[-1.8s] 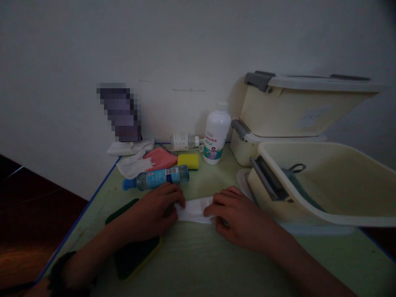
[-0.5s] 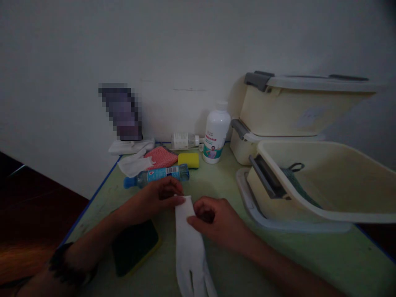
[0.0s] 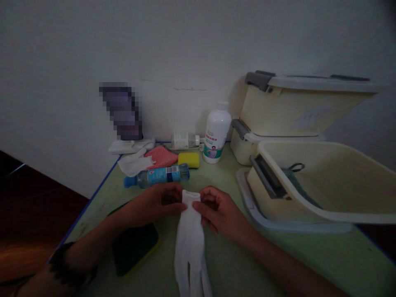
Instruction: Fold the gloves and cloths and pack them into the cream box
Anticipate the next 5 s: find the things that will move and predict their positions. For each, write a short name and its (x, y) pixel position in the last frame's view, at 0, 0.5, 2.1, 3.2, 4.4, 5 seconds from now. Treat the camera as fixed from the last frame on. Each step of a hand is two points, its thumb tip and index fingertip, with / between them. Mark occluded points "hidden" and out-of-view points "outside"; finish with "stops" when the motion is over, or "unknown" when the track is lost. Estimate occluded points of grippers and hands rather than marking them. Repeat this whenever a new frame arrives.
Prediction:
white fabric glove: (191, 241) (192, 246) (193, 226) (189, 233) (188, 232) (193, 215)
left hand: (187, 208)/(185, 202) (184, 210)/(185, 208) (185, 209)/(187, 209) (186, 227)/(187, 218) (190, 224)/(191, 206) (187, 211)/(186, 208)
right hand: (193, 205)/(198, 204) (197, 209)/(190, 210) (201, 210)/(191, 215) (196, 217)/(196, 204) (193, 240)/(199, 214) (196, 212)/(197, 205)

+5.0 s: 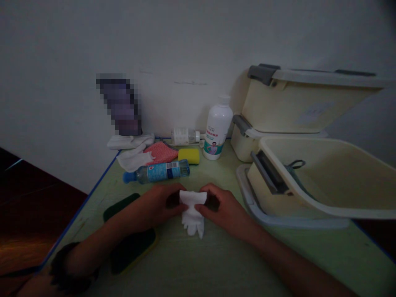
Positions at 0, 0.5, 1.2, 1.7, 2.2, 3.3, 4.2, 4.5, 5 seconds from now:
white fabric glove: (193, 210) (195, 202) (195, 191) (195, 191) (193, 198) (193, 196) (191, 202) (190, 206) (187, 203)
left hand: (187, 206)/(186, 204) (184, 192)/(180, 177) (188, 202)/(190, 183) (188, 199)/(192, 185) (184, 205)/(192, 184) (188, 204)/(193, 187) (188, 196)/(189, 194) (190, 210)/(190, 200) (190, 211)/(188, 201)
right hand: (197, 208)/(197, 200) (203, 191)/(209, 179) (196, 207)/(197, 177) (199, 200)/(195, 183) (201, 205)/(198, 185) (198, 208)/(196, 185) (193, 214)/(197, 195) (194, 211)/(202, 208) (192, 209)/(193, 199)

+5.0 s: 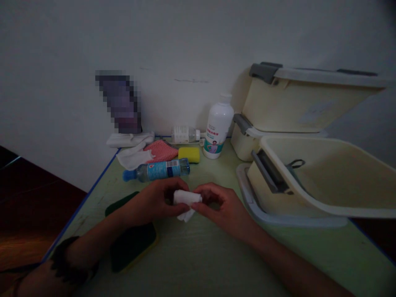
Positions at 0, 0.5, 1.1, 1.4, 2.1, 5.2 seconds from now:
white fabric glove: (187, 202) (199, 199) (341, 162) (335, 164) (272, 197) (296, 234)
open cream plastic box: (322, 178) (322, 178) (322, 178) (319, 181) (250, 231) (249, 233)
left hand: (190, 210)/(188, 200) (198, 206)/(196, 199) (281, 144)/(259, 157) (297, 160)/(280, 163) (198, 190)/(195, 171) (200, 195)/(198, 176)
right hand: (192, 207)/(193, 198) (204, 212)/(204, 198) (378, 176)/(376, 167) (367, 177)/(367, 169) (294, 198)/(283, 197) (303, 219)/(295, 223)

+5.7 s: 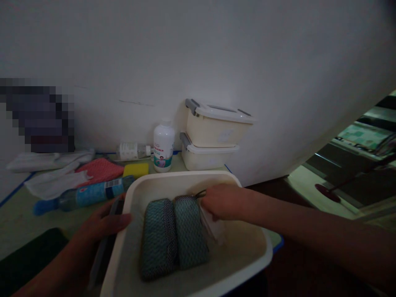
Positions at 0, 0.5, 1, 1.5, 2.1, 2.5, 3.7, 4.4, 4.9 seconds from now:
white fabric glove: (213, 226) (232, 192) stops
white fabric glove: (54, 182) (54, 182) (54, 182) (54, 182) (58, 186) (60, 189) (121, 228) (124, 212) (141, 219)
open cream plastic box: (187, 238) (214, 214) (225, 188) (229, 188) stops
left hand: (134, 212)/(139, 195) (173, 188)/(176, 177) (202, 169)/(199, 171) (160, 181)/(156, 179) (64, 180)/(78, 175) (78, 181)/(78, 181) (120, 196)/(123, 193) (108, 187)/(113, 186) (126, 204)/(126, 182)
right hand: (213, 217)/(208, 211) (222, 183)/(224, 183) (226, 181)/(227, 181) (206, 168)/(210, 175) (133, 198)/(135, 203) (136, 203)/(134, 208) (130, 200)/(129, 201) (141, 187)/(141, 193) (155, 191)/(162, 185)

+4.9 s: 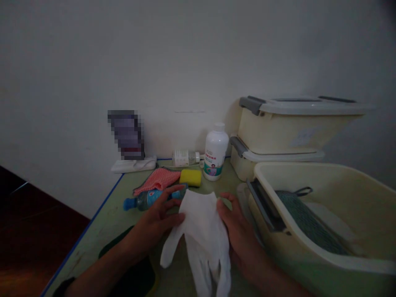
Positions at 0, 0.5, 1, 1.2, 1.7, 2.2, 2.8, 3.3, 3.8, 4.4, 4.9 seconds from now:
white fabric glove: (203, 235) (200, 248) (199, 246) (198, 254) (194, 249) (196, 246) (197, 251) (199, 249) (195, 247) (191, 249) (190, 249)
left hand: (187, 213)/(184, 189) (188, 232)/(194, 226) outside/(198, 223) (186, 236)/(195, 222) (179, 228)/(186, 226) (182, 227)/(187, 220) (185, 238)/(189, 223) (181, 242)/(184, 235) (173, 229)/(179, 232) (164, 243)/(180, 247) (172, 234)/(180, 240)
right hand: (214, 204)/(218, 196) (207, 228)/(201, 225) (206, 256)/(199, 223) (204, 235)/(195, 220) (207, 241)/(200, 231) (208, 225)/(203, 212) (210, 227)/(206, 221) (217, 235)/(208, 236) (213, 238)/(197, 238) (211, 270)/(205, 270) (206, 270)/(200, 269)

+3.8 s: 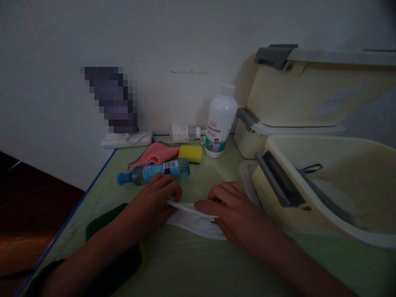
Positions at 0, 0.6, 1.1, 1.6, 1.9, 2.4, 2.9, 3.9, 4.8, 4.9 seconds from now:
white fabric glove: (195, 221) (191, 223) (190, 222) (195, 219) (198, 211) (194, 211) (190, 212) (194, 208) (195, 213) (195, 214)
left hand: (172, 204)/(178, 206) (163, 217)/(180, 220) (170, 209)/(179, 214) (172, 224)/(183, 228) (177, 222)/(177, 227) (171, 208)/(162, 208) (176, 203)/(172, 199) (175, 203)/(180, 201) (176, 216)/(178, 221) (178, 211)/(177, 218)
right hand: (213, 212)/(197, 212) (211, 241)/(205, 241) (206, 241)/(200, 240) (210, 236)/(209, 236) (215, 221)/(217, 226) (212, 206)/(210, 210) (207, 212)/(205, 201) (210, 226)/(208, 219) (212, 236)/(213, 240) (211, 234)/(211, 241)

